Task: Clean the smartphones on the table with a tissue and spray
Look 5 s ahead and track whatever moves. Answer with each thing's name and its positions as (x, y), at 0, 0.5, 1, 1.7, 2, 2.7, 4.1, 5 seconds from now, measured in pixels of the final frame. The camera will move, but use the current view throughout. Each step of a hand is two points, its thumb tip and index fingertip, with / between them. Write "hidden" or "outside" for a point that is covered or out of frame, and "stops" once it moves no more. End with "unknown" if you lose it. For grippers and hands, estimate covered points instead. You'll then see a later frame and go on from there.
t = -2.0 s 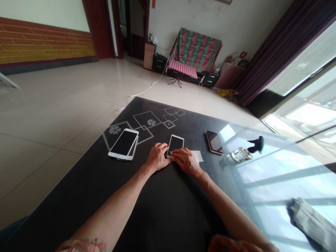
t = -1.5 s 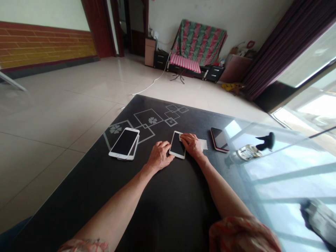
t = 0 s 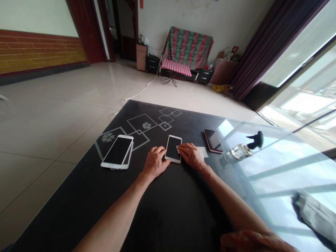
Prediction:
white tissue: (199, 152) (200, 150) (199, 153) (191, 154) (199, 156) (200, 156) (196, 158) (193, 155)
right hand: (180, 151)/(176, 150) (180, 147)/(177, 145) (179, 152)/(175, 150) (169, 159)/(164, 158) (178, 156)/(175, 156) (178, 154)/(175, 154) (178, 151)/(175, 151) (176, 152)/(172, 151)

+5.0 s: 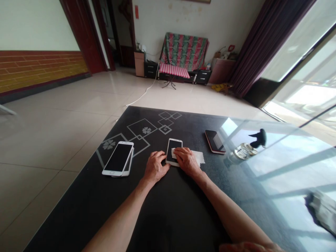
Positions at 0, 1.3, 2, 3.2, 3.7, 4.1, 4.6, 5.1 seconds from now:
white tissue: (194, 157) (191, 149) (189, 147) stops
right hand: (177, 155)/(173, 154) (173, 149)/(168, 146) (172, 142)/(168, 140) (172, 142)/(168, 139) (171, 144)/(167, 143) (172, 146)/(168, 145) (172, 141)/(169, 139) (172, 141)/(169, 141)

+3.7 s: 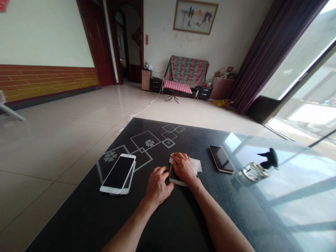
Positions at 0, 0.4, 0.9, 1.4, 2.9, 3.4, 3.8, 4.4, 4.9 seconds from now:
white tissue: (193, 165) (194, 166) (193, 162) (194, 163) (202, 169) (202, 169) (205, 166) (207, 168) (207, 169)
right hand: (174, 160)/(170, 158) (175, 161)/(171, 160) (176, 156)/(172, 154) (176, 156)/(172, 155) (183, 157)/(180, 157) (185, 157)/(181, 156) (187, 158)/(184, 156) (189, 160)/(185, 160) (188, 160)/(187, 161)

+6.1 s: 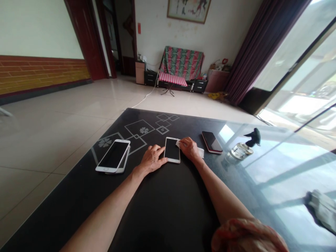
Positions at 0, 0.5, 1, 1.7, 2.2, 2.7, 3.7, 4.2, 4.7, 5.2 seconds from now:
white tissue: (199, 152) (199, 152) (200, 154) (199, 154) (199, 152) (200, 156) (199, 152) (201, 162) (199, 154) (202, 165)
right hand: (181, 142)/(178, 143) (181, 142)/(178, 143) (181, 144)/(178, 145) (181, 147)/(179, 149) (180, 142)/(179, 144) (181, 147)/(179, 149) (180, 142)/(179, 144) (181, 153)/(179, 154) (180, 145)/(179, 146) (180, 155)/(179, 156)

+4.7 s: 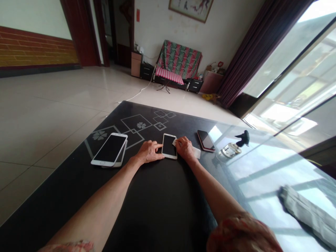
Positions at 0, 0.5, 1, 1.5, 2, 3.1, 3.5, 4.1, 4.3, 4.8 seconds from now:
white tissue: (194, 152) (198, 162) (196, 158) (196, 159) (198, 163) (198, 162) (193, 157) (195, 159) (197, 160) (186, 158)
right hand: (177, 142)/(176, 143) (177, 152)/(176, 153) (177, 147)/(175, 148) (178, 148)/(176, 149) (177, 156)/(175, 156) (177, 155)/(175, 156) (171, 156)/(168, 156) (174, 156)/(172, 156) (175, 155)/(173, 155) (166, 157)/(160, 155)

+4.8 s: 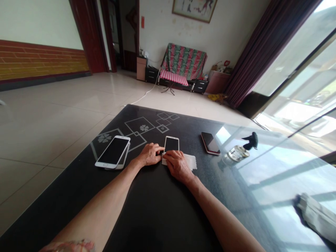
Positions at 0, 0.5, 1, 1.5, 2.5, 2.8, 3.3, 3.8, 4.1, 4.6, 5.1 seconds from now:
white tissue: (188, 161) (196, 163) (187, 159) (199, 162) (193, 160) (187, 158) (193, 162) (190, 161) (195, 163) (190, 161) (191, 160)
right hand: (167, 159)/(162, 157) (176, 159)/(171, 158) (167, 159)/(161, 157) (179, 157)/(175, 157) (173, 156)/(168, 152) (170, 158)/(163, 153) (175, 156)/(170, 153) (168, 159)/(165, 157) (174, 156)/(171, 155) (169, 158)/(166, 158) (171, 158)/(167, 155)

